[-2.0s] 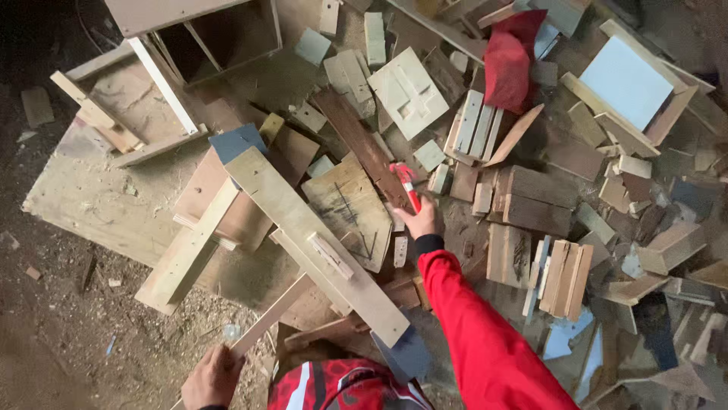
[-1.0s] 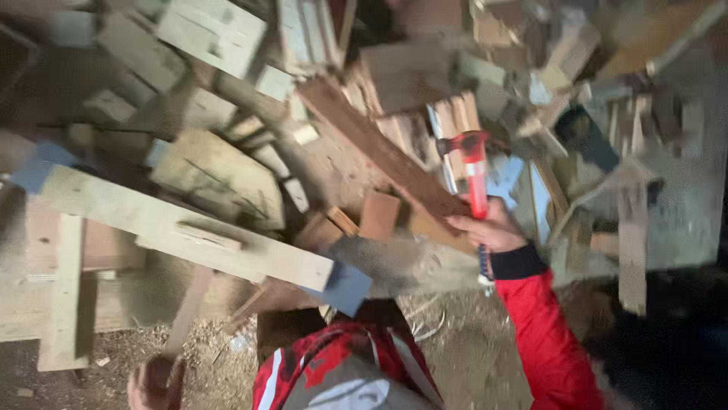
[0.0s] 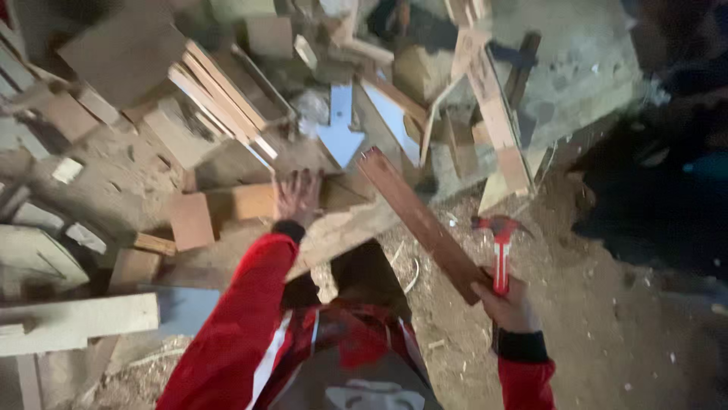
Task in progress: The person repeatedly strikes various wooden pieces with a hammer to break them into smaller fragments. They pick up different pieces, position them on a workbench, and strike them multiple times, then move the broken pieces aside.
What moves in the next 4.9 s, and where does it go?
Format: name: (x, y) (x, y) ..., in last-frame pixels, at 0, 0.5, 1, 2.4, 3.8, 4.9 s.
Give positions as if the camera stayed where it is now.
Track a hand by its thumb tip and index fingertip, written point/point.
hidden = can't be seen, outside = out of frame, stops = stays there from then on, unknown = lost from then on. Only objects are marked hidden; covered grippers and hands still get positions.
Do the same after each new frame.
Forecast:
red claw hammer: (500, 260) (491, 220) (456, 199) (418, 177) (333, 174) (356, 197)
dark reddish-brown plank: (421, 225) (413, 217) (378, 230) (357, 215) (328, 189) (350, 175)
left hand: (325, 218)/(319, 169) (298, 242)/(298, 199) (300, 243)/(285, 211) (313, 235)/(311, 242) (269, 206)/(271, 204) (275, 250)/(291, 245)
right hand: (476, 288)/(480, 273) (481, 247)/(478, 233) (459, 225)/(449, 214) (422, 191)/(424, 186) (337, 184)/(337, 171) (356, 205)/(365, 203)

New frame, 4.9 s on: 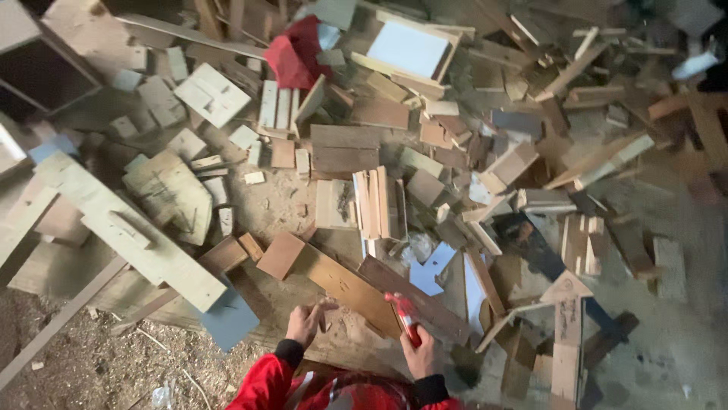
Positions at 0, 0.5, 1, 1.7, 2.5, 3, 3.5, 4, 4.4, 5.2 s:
red claw hammer: (408, 323) (378, 311) (259, 284) (225, 292) (81, 245) (67, 240) (79, 242) (34, 228) (13, 220) outside
long thin wooden strip: (63, 319) (63, 319) (63, 319) (63, 319) (76, 293) (76, 268) (50, 197) stops
left hand: (322, 302)/(334, 309) (276, 350)/(269, 337) (157, 360)/(158, 338) (105, 356)/(107, 340) (39, 346)/(37, 337) (23, 307)/(15, 300) outside outside outside outside
right hand: (403, 329)/(411, 334) (364, 319)/(376, 330) (256, 310)/(257, 298) (219, 300)/(233, 304) (77, 260)/(97, 266) (59, 243)/(82, 246) (69, 245)/(90, 251) (14, 242)/(26, 260) outside outside

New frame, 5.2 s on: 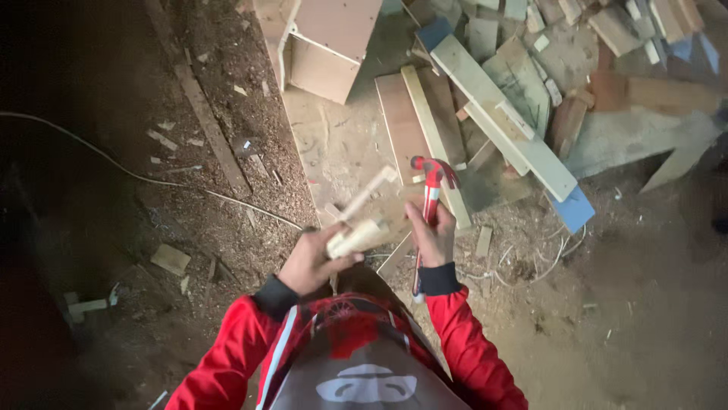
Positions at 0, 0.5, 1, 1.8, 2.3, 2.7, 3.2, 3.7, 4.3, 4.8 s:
red claw hammer: (431, 199) (417, 214) (428, 235) (539, 209) (567, 227) (596, 143) (572, 36) (583, 42) (630, 131) (655, 138)
small frame of pale wooden slats: (362, 216) (305, 225) (337, 212) (403, 161) (411, 131) (414, 98) stops
left hand: (357, 258)/(351, 235) (286, 172)/(299, 171) (351, 187)/(347, 187) (449, 181)/(454, 164) (483, 178)/(483, 161) (499, 174)/(497, 158) (475, 202)/(473, 188) (479, 187)/(479, 176) (565, 195)/(570, 189) (647, 142)/(650, 137)
right hand: (409, 202)/(411, 196) (398, 226)/(400, 222) (418, 240)/(414, 243) (535, 214)/(533, 225) (556, 229)/(553, 235) (593, 146)/(590, 160) (573, 32)/(574, 27) (592, 30)/(588, 35) (625, 138)/(624, 139) (650, 142)/(649, 142)

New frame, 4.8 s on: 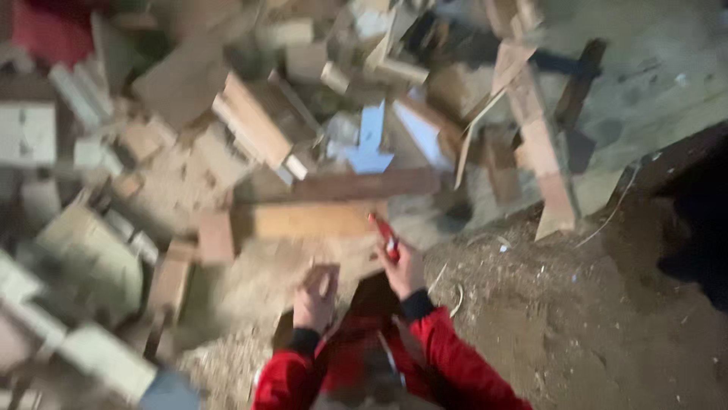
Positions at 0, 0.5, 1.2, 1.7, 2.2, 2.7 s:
red claw hammer: (388, 239) (373, 213) (380, 219) (383, 223) (374, 218) (301, 249)
left hand: (334, 277)/(336, 270) (357, 238)/(360, 232) (333, 235)/(322, 207) (321, 233)/(318, 202) (336, 251)/(329, 233) (278, 289)/(256, 277)
right hand: (376, 251)/(385, 245) (368, 224)/(377, 223) (372, 227)/(378, 227) (373, 225)/(377, 226) (363, 226)/(368, 227) (296, 259)/(296, 246)

